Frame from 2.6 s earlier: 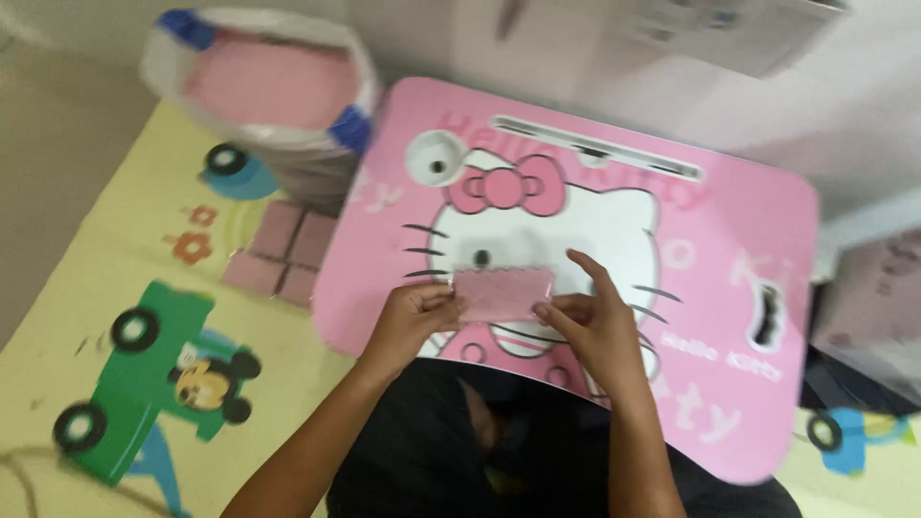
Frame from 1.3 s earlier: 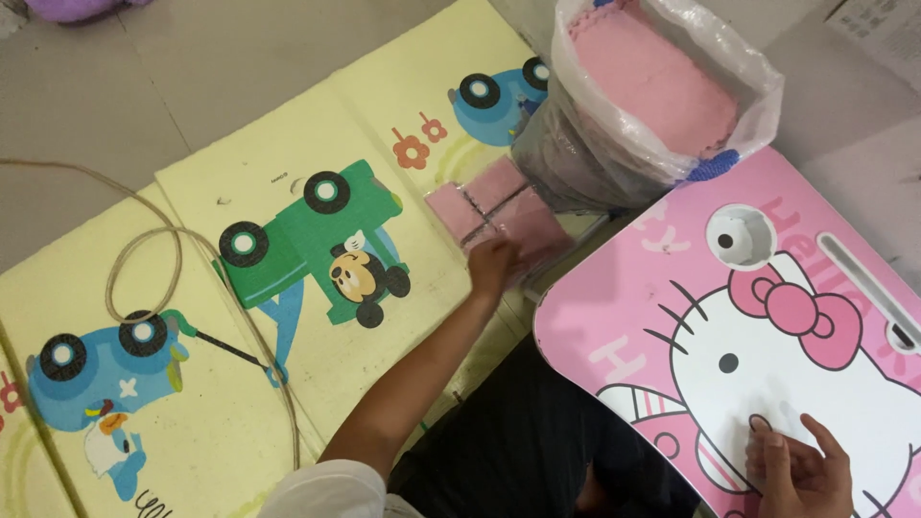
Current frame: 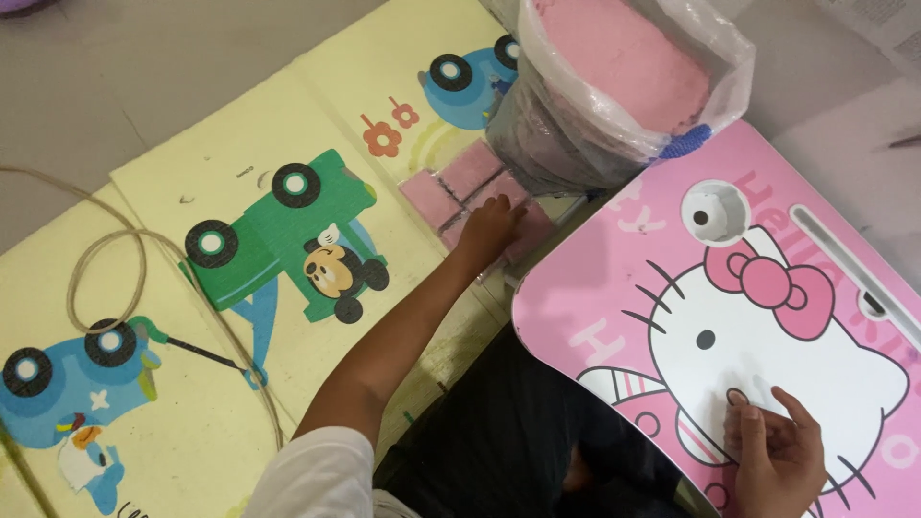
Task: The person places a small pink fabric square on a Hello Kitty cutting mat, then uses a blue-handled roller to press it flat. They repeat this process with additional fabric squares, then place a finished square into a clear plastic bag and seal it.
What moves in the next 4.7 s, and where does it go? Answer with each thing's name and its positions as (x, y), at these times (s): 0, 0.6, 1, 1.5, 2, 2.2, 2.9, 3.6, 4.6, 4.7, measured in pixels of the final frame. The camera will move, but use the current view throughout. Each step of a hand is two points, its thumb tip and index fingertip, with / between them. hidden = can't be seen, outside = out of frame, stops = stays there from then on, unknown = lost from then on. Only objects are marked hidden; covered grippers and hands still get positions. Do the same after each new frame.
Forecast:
folded pink cloth in clear plastic sleeve: (521, 220) (545, 214) stops
pink and grey scalloped cloth: (623, 60) (623, 60) (623, 60) (606, 45) (724, 26) (878, 132) (783, 404) (770, 405) (756, 385) (756, 385)
left hand: (507, 223)/(523, 205) (541, 174)/(545, 171) (671, 108)/(680, 82) (643, 156)/(664, 86) (697, 15)/outside (849, 80)/(878, 60) (801, 347)/(846, 330) (785, 358)/(817, 328) stops
right hand: (752, 407)/(772, 393) (741, 371)/(758, 339) (714, 104)/(708, 93) (699, 96)/(691, 102) (825, 30)/(826, 8) outside (893, 402)/outside outside unknown

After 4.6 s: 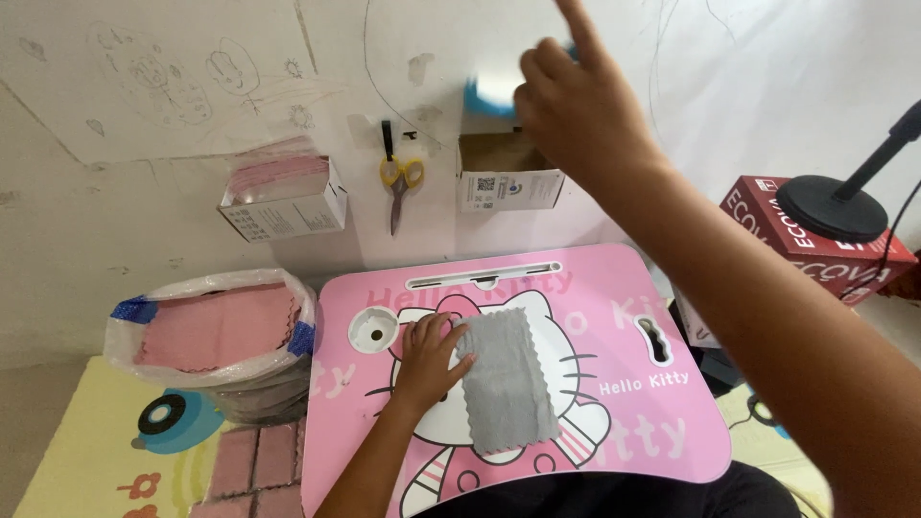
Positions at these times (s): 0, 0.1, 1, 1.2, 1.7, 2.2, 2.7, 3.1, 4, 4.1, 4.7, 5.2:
blue-handled lint roller: (507, 92) (531, 94) (524, 386) (488, 323) (538, 421) (520, 339) (558, 420) (500, 350) (515, 385) (487, 371) (547, 425) (478, 311)
left hand: (472, 354)/(466, 326) (472, 354)/(467, 325) (453, 335)/(459, 314) (431, 325)/(438, 303) (467, 344)/(465, 323) (461, 336)/(460, 309) (465, 334)/(461, 305) (437, 320)/(437, 303) (456, 332)/(455, 308) (443, 325)/(447, 306) (454, 328)/(449, 304) (426, 327)/(433, 299)
right hand: (552, 81)/(545, 105) (579, 96)/(577, 115) (550, 419)/(531, 402) (511, 349)/(497, 331) (562, 468)/(548, 440) (528, 360)/(516, 355) (589, 442)/(572, 449) (533, 363)/(516, 364) (559, 392)/(542, 400) (527, 372)/(510, 382) (584, 451)/(562, 453) (499, 324)/(483, 319)

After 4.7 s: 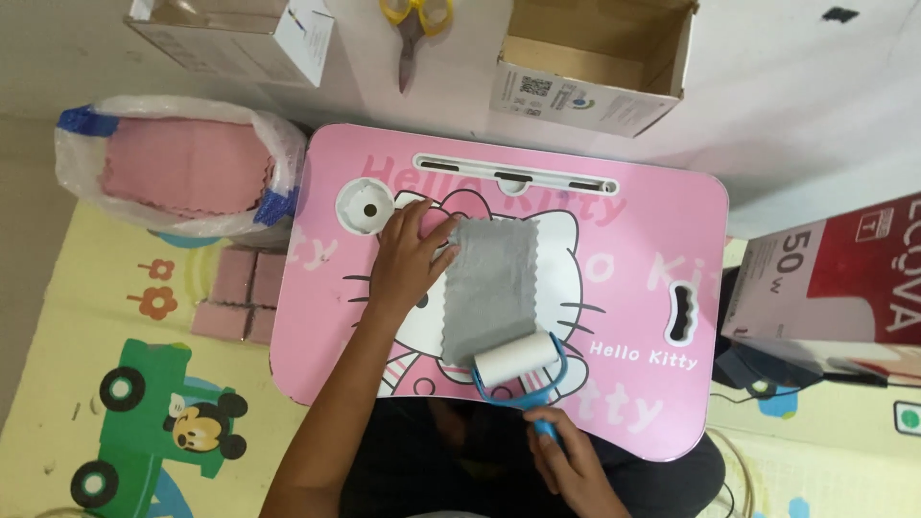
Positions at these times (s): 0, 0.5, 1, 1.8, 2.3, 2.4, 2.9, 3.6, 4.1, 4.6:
blue-handled lint roller: (521, 371) (491, 227) (521, 369) (510, 332) (529, 257) (531, 229) (537, 374) (501, 338) (500, 294) (496, 264)
left hand: (454, 244)/(455, 217) (424, 231)/(439, 202) (456, 251)/(459, 225) (456, 252)/(461, 225) (456, 252)/(460, 225) (455, 252)/(458, 225) (456, 253)/(461, 224) (453, 248)/(460, 224) (443, 242)/(448, 214) (434, 242)/(441, 213)
right hand: (541, 428)/(519, 416) (502, 271)/(486, 256) (532, 436)/(513, 419) (509, 387)/(499, 386) (522, 305)/(514, 287) (527, 272)/(519, 256) (555, 433)/(539, 426) (534, 379)/(513, 374) (504, 340)/(496, 331) (499, 310)/(491, 301)

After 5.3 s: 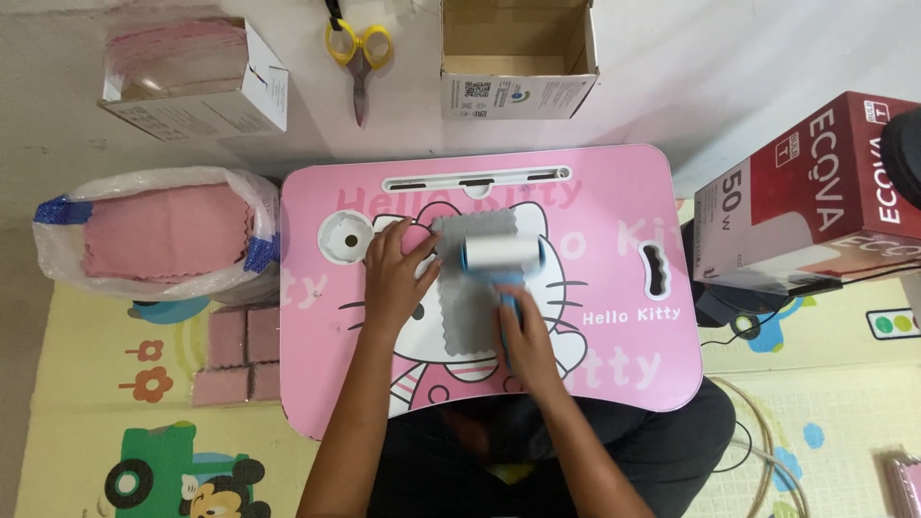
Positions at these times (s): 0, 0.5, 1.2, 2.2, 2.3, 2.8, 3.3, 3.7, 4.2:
pink and grey scalloped cloth: (478, 283) (478, 283) (478, 283) (478, 283) (478, 283) (488, 284) (488, 282) (487, 278) (492, 299)
blue-handled lint roller: (502, 265) (514, 309) (612, 116) (528, 52) stops
left hand: (437, 260)/(438, 235) (437, 259)/(438, 236) (438, 266)/(440, 241) (434, 264)/(429, 228) (434, 254)/(433, 221) (437, 230)/(436, 214) (439, 231)/(439, 222) (438, 226)/(445, 212) (444, 279)/(449, 271)
right hand: (504, 305)/(491, 292) (518, 355)/(501, 345) (597, 254)/(658, 199) (429, 283)/(419, 293) (444, 353)/(439, 370) (516, 221)/(513, 200) (520, 213)/(517, 207) (524, 211)/(519, 205) (547, 273)/(539, 265)

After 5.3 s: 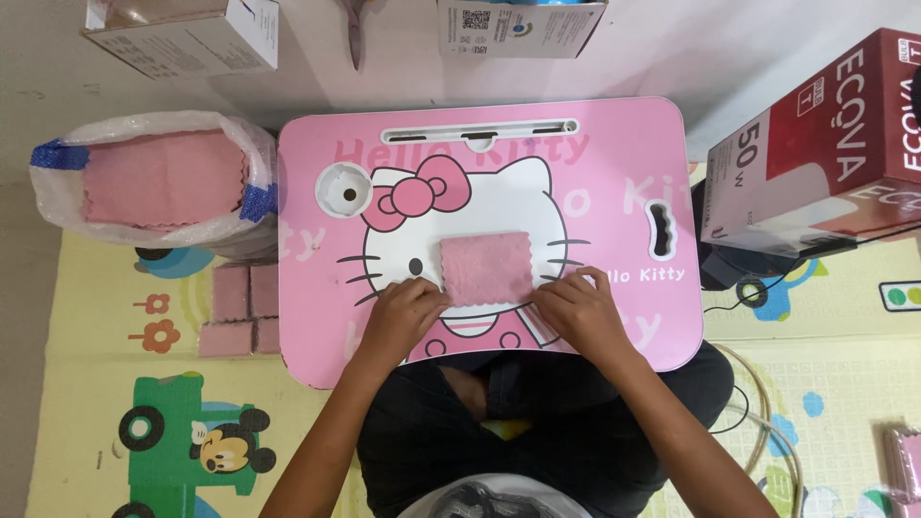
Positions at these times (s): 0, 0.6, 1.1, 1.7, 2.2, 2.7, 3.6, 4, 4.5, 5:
pink and grey scalloped cloth: (486, 269) (489, 253) (480, 242) stops
blue-handled lint roller: (525, 3) (525, 3) (525, 3) (525, 3) outside (606, 43) (510, 273) (506, 247) (516, 264) (480, 225)
left hand: (443, 305)/(449, 303) (419, 272)/(436, 258) (430, 230)/(444, 214) (453, 259)/(442, 216) (443, 259)/(435, 220) (447, 265)/(440, 221) (452, 277)/(444, 215) (454, 277)/(445, 213) (454, 277)/(443, 215) (452, 278)/(425, 197)
right hand: (538, 299)/(532, 296) (513, 311)/(510, 306) (466, 311)/(456, 291) outside outside (641, 127)/(693, 117) (539, 322)/(529, 291) (513, 298)/(516, 263) (531, 315)/(530, 280) (501, 257)/(489, 230)

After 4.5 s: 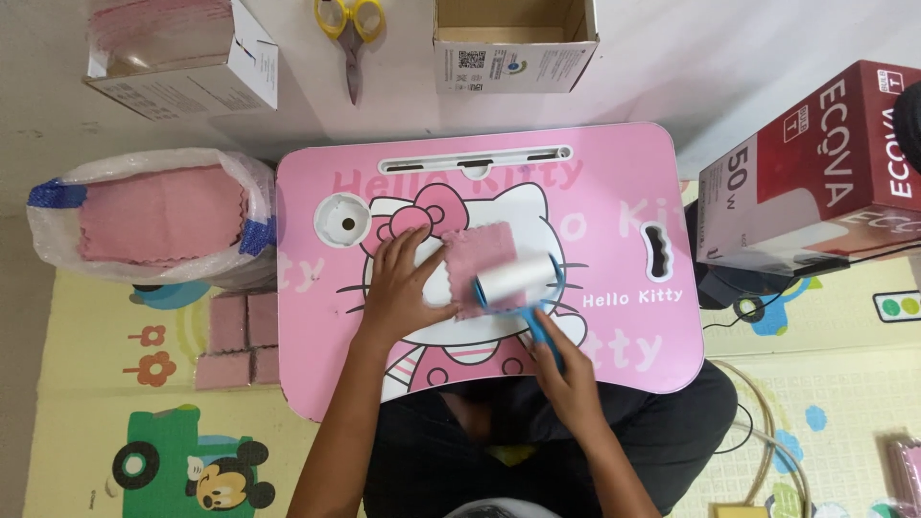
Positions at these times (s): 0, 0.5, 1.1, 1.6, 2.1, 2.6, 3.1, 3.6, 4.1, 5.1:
blue-handled lint roller: (521, 291) (484, 253) (525, 317) (506, 241) (533, 316) (494, 299) (484, 275) (494, 291) (507, 283) (550, 337)
left hand: (461, 307)/(448, 247) (458, 308)/(431, 229) (462, 308)/(453, 251) (460, 310)/(450, 252) (449, 291)/(452, 249) (444, 274)/(451, 243) (432, 268)/(436, 232) (441, 280)/(447, 248) (453, 288)/(451, 251) (486, 278)/(507, 260)
right hand: (540, 344)/(537, 308) (509, 288)/(496, 262) (550, 377)/(538, 344) (518, 288)/(508, 265) (580, 339)/(556, 333) (539, 316)/(517, 312) (510, 316)/(496, 295) (524, 332)/(505, 313) (513, 339)/(506, 310) (570, 399)/(562, 369)

